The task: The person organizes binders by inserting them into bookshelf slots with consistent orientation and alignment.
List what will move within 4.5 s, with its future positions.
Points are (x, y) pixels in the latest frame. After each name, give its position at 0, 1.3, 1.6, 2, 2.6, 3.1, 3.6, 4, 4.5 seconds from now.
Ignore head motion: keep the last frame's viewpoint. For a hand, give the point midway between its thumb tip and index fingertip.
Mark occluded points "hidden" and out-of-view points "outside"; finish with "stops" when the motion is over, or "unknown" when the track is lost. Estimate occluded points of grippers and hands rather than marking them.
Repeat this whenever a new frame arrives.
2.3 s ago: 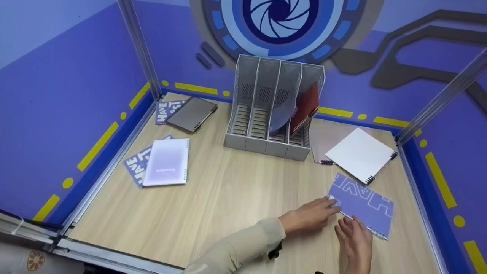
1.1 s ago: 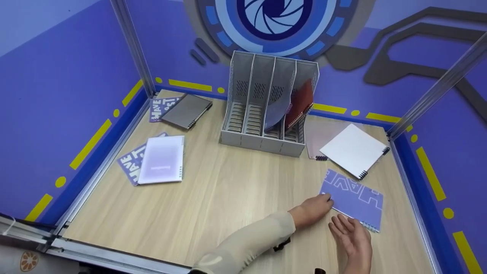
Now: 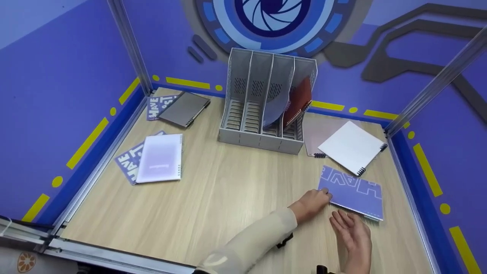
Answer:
purple notebook with outlined HAVE lettering: (351, 193) (352, 191) (354, 187) (352, 184) (351, 176) (342, 170) (333, 164) (327, 162) (321, 155)
left hand: (328, 201) (323, 199) (325, 197) (311, 181) (249, 141) (222, 131) stops
right hand: (349, 213) (355, 202) (355, 199) (356, 197) (356, 191) (348, 185) (339, 181) (334, 178) (327, 172)

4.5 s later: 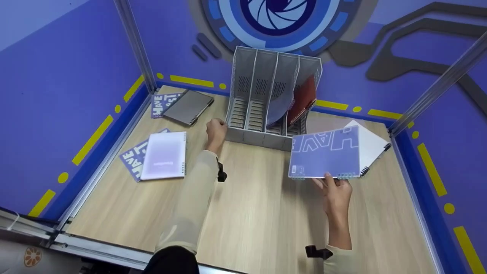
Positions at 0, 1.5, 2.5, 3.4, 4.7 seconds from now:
purple notebook with outlined HAVE lettering: (325, 154) (295, 106) (283, 99) stops
right hand: (331, 170) (298, 122) (288, 111) (283, 115) (283, 117)

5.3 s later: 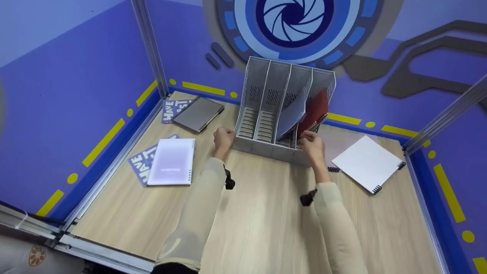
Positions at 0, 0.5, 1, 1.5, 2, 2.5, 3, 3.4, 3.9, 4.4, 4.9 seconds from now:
white ring-bound notebook: (368, 164) (368, 164) (368, 164) (368, 164) (368, 164) (368, 164) (369, 163) (368, 164) (376, 176) (377, 179) (375, 172)
left hand: (236, 137) (240, 137) (267, 145) (316, 180) (340, 201) (352, 202) (371, 195) (371, 192) (362, 199) (359, 200) (354, 186)
right hand: (306, 139) (327, 175) (345, 198) (358, 212) (365, 218) (373, 220) (380, 222) (380, 222) (377, 217) (380, 215) (387, 199)

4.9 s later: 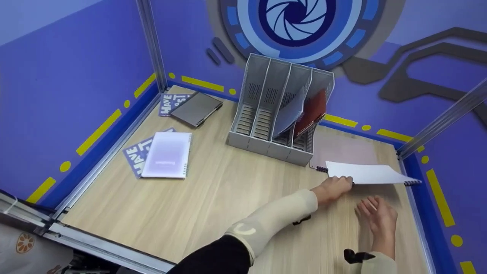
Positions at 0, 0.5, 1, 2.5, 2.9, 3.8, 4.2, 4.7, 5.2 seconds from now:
white ring-bound notebook: (369, 174) (372, 149) (370, 150) (359, 170) (351, 160) (331, 152) (310, 143) (298, 121) (281, 107)
left hand: (347, 187) (342, 164) (330, 160) (309, 179) (304, 177) (246, 137) (239, 129) stops
right hand: (379, 200) (380, 189) (377, 176) (352, 171) (345, 174) (328, 169) (308, 161) (293, 142) (285, 122)

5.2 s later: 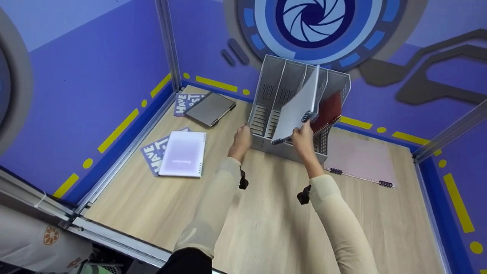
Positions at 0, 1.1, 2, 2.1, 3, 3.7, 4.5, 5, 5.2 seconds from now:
white ring-bound notebook: (298, 109) (286, 111) (286, 107) (287, 105) (285, 111) stops
left hand: (252, 130) (249, 133) (250, 132) (250, 132) (250, 134) (275, 137) (335, 198) (340, 184) (339, 183)
right hand: (301, 124) (285, 128) (289, 120) (289, 117) (300, 136) (343, 184) (358, 212) (360, 216) (361, 217)

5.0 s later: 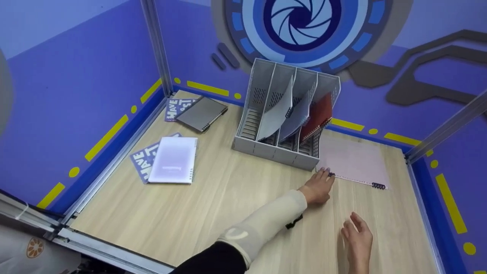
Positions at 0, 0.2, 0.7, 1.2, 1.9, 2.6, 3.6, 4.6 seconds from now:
pink ring-bound notebook: (352, 160) (352, 161) (353, 171) (352, 187) (356, 181) (355, 169) (372, 170) (374, 163)
left hand: (333, 187) (331, 186) (329, 195) (331, 206) (328, 200) (324, 194) (325, 185) (320, 185)
right hand: (353, 219) (354, 220) (354, 221) (352, 218) (356, 216) (355, 193) (350, 179) (352, 177)

